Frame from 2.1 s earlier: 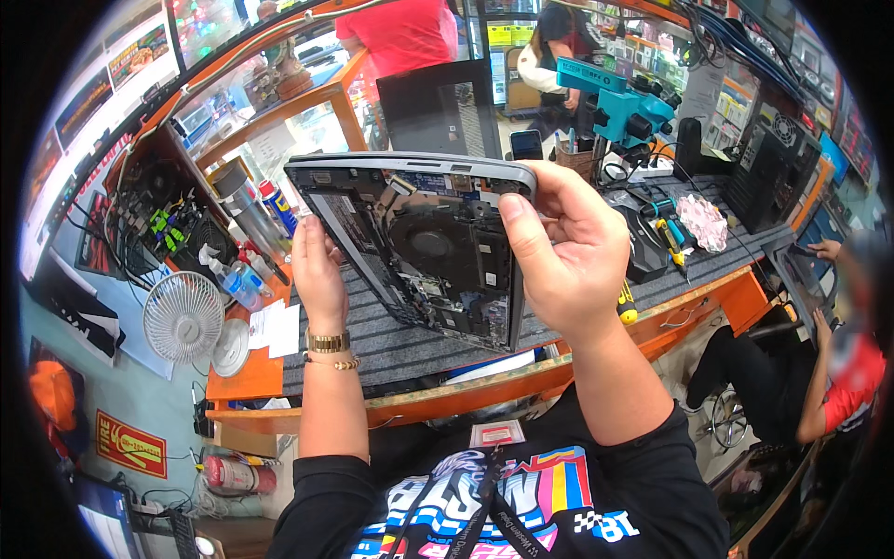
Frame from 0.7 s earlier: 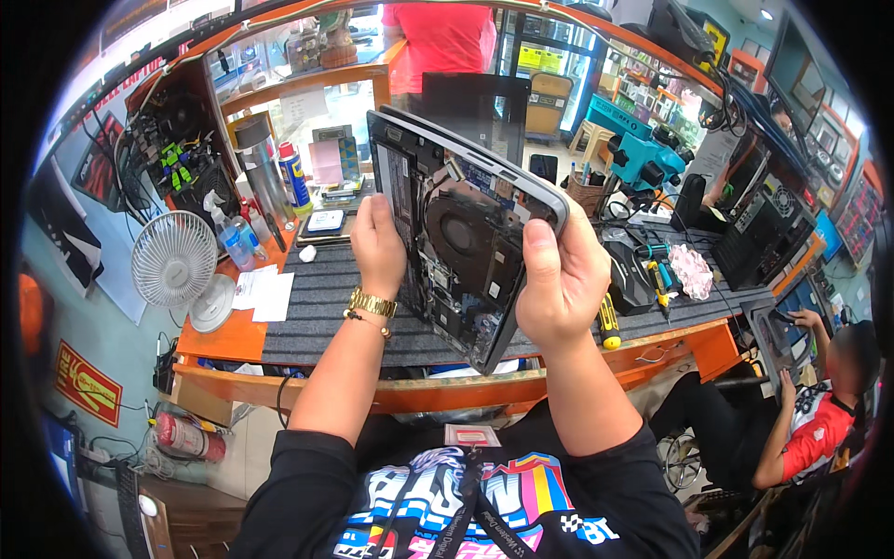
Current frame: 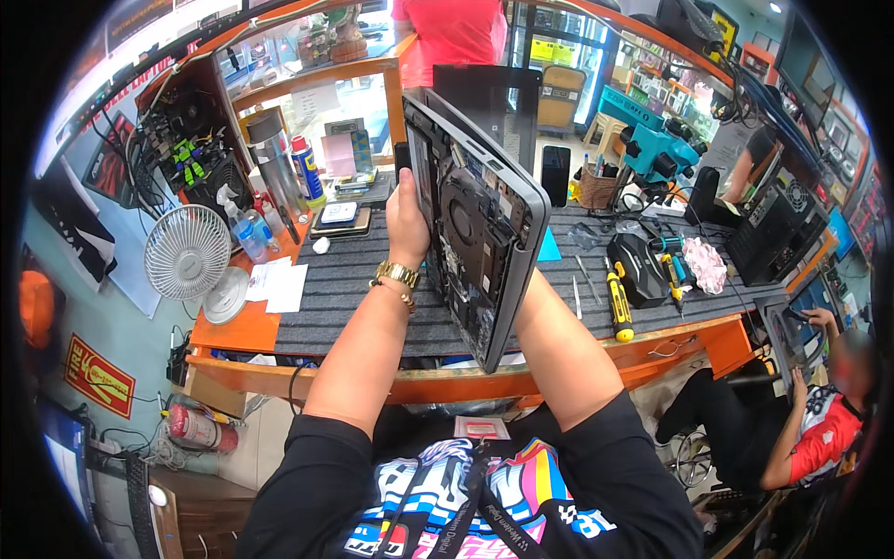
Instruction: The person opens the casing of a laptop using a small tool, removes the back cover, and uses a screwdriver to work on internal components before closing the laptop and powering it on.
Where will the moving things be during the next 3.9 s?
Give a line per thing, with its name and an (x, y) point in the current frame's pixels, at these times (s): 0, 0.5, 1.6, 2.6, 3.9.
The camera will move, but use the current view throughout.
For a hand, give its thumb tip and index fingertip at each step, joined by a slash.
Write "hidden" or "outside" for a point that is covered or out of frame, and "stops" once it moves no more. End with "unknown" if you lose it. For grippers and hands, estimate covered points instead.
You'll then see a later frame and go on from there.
gray laptop with exposed internals: (467, 224) (459, 220) (449, 229) (443, 229) (440, 222)
left hand: (390, 173)/(426, 187) (400, 167)/(438, 174) (444, 171)/(451, 168) (441, 166)/(451, 170) (457, 181)/(451, 165)
right hand: (450, 183)/(429, 174) (454, 179)/(435, 190) (469, 165)/(455, 182) (472, 157)/(451, 180) (477, 153)/(455, 171)

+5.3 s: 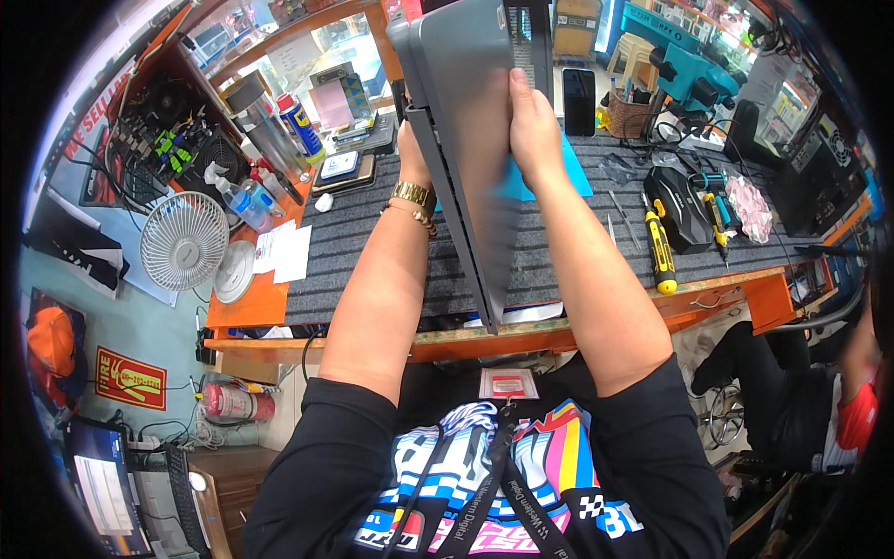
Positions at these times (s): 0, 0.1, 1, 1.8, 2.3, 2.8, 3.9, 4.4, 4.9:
gray laptop with exposed internals: (461, 147) (460, 148) (484, 145) (499, 150) (503, 156) (512, 168) (491, 216) (484, 218) (484, 219)
left hand: (439, 111)/(448, 115) (436, 112)/(446, 118) (419, 107)/(444, 121) (412, 104)/(442, 116) (409, 96)/(446, 112) (411, 85)/(451, 99) (418, 73)/(463, 79) (419, 77)/(459, 80) (399, 69)/(437, 63)
right hand: (512, 74)/(499, 108) (515, 72)/(505, 108) (584, 81)/(562, 102) (620, 95)/(594, 116) (616, 101)/(589, 116) (630, 99)/(619, 113) (528, 140)/(541, 81) (541, 178)/(549, 110) (541, 191)/(550, 114)

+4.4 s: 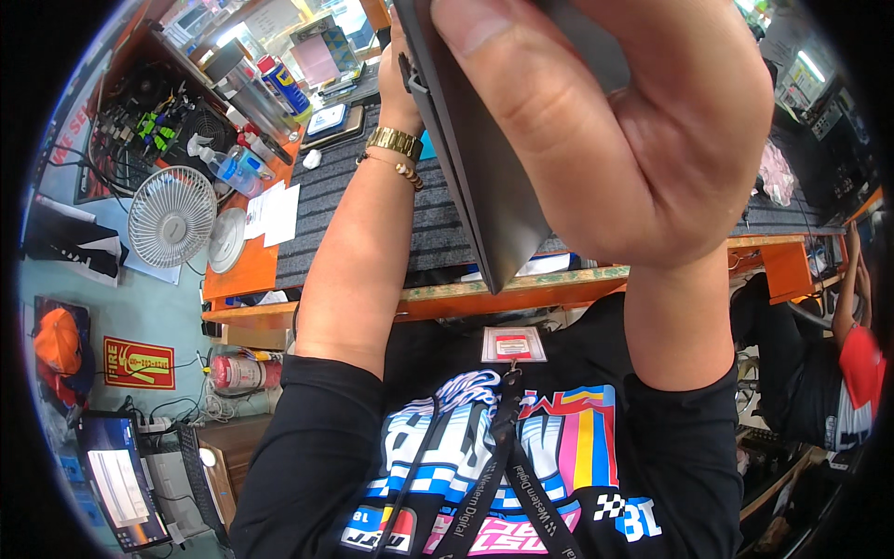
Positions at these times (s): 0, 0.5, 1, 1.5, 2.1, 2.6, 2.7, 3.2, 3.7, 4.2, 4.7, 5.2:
gray laptop with exposed internals: (472, 154) (469, 154) (463, 168) (463, 164) (461, 142) (551, 86) (552, 84) (539, 85) (527, 95) (526, 97) (513, 98) (510, 96)
left hand: (399, 15)/(446, 17) (372, 6)/outside (231, 9)/outside (213, 27)/outside (209, 28)/outside (367, 28)/(410, 19) (394, 36)/(437, 35) (423, 56)/(427, 46) (384, 81)/(386, 70) (374, 86)/(375, 77) (366, 90)/(368, 81) (363, 94)/(364, 83)
right hand: (517, 74)/outside (516, 89)/outside (525, 93)/outside (531, 81)/outside (544, 39)/outside (687, 59)/(671, 45) (679, 67)/(655, 53) (628, 67)/(614, 58) (629, 59)/(603, 56) (654, 73)/(630, 66) (697, 81)/(662, 82) (705, 84)/(669, 80)

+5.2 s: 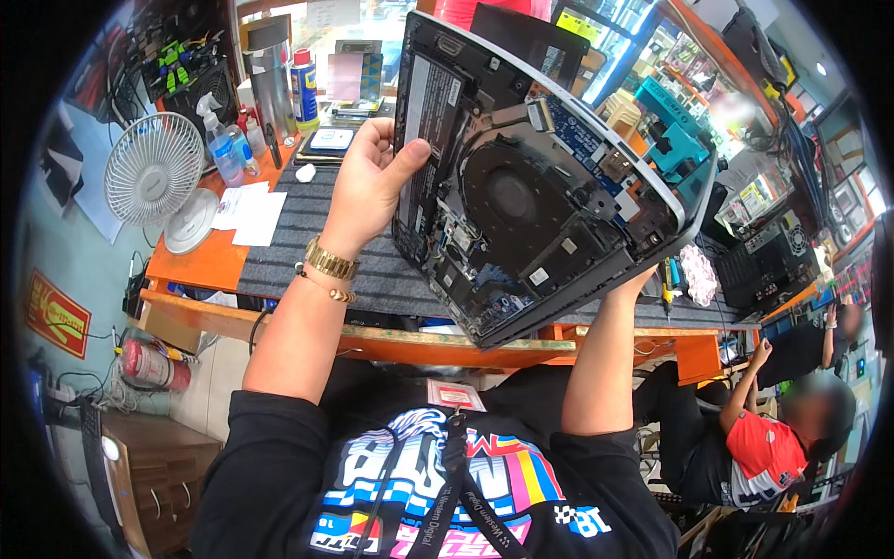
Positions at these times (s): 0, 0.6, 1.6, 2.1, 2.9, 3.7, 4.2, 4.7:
gray laptop with exposed internals: (527, 189) (526, 192) (511, 195) (493, 203) (493, 199) (486, 197) (474, 194) (475, 192)
left hand: (421, 143)/(413, 129) (421, 148)/(410, 131) (397, 163)/(414, 131) (356, 191)/(357, 147) (354, 191)/(360, 141) (351, 190)/(356, 140) (342, 194)/(348, 144) (343, 192)/(350, 145)
right hand: (670, 213)/(641, 203) (663, 210)/(634, 199) (641, 190)/(619, 178) (591, 142)/(576, 137) (589, 146)/(575, 137) (595, 142)/(581, 135) (591, 137)/(569, 130) (588, 135)/(569, 127)

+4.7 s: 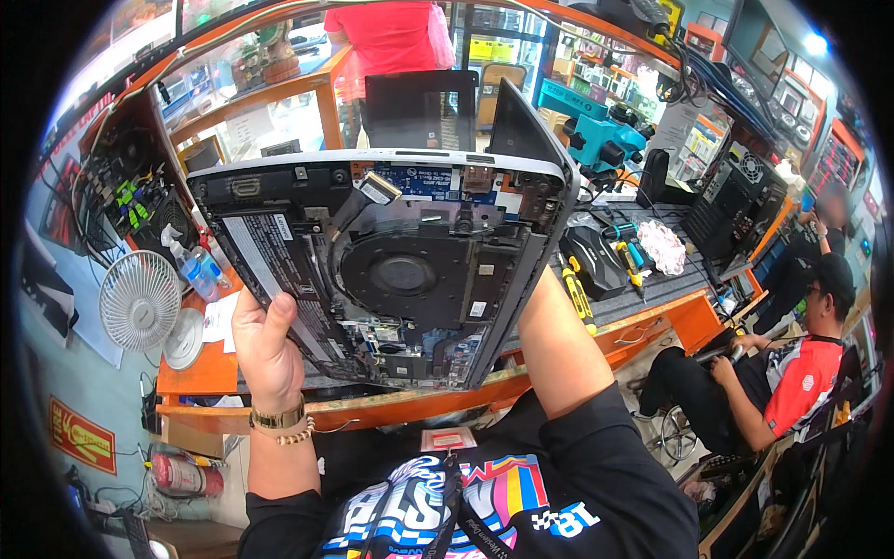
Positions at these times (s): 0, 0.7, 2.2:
gray laptop with exposed internals: (397, 260) (406, 251) (418, 245)
left hand: (281, 299)/(278, 257) (295, 298)/(283, 258) (361, 307)/(344, 286)
right hand: (494, 165)/(474, 164) (483, 157)/(460, 158) (528, 90)/(490, 92)

